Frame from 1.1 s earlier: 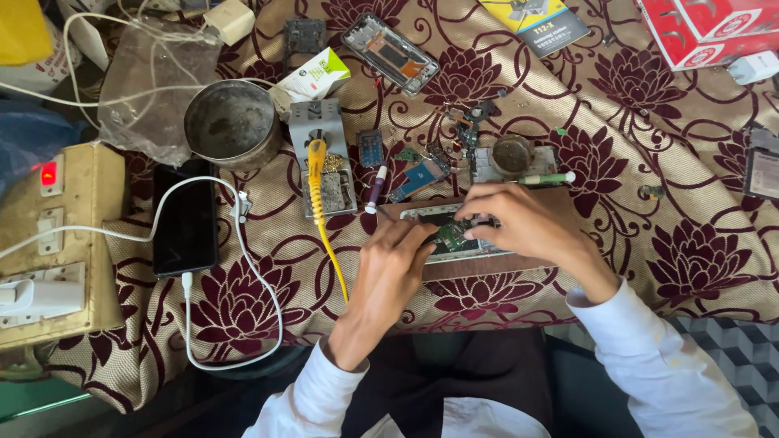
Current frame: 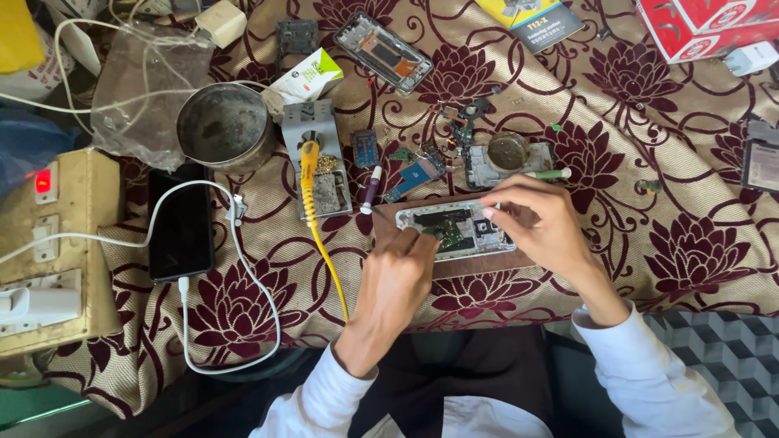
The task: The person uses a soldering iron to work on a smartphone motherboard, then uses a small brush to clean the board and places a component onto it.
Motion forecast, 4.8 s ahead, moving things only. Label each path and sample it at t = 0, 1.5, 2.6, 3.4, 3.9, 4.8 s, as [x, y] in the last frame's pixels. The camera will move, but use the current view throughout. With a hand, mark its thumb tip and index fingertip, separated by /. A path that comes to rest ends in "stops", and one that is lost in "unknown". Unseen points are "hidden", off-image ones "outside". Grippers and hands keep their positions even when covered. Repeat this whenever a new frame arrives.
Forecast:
left hand: [428, 248]/[427, 245] [424, 242]/[425, 219] [419, 253]/[444, 228] [436, 246]/[431, 238] [440, 245]/[431, 222] [431, 242]/[430, 232]
right hand: [489, 214]/[484, 202] [456, 244]/[446, 224] [465, 240]/[459, 230] [463, 247]/[457, 232] [460, 203]/[454, 195] [449, 219]/[437, 201]

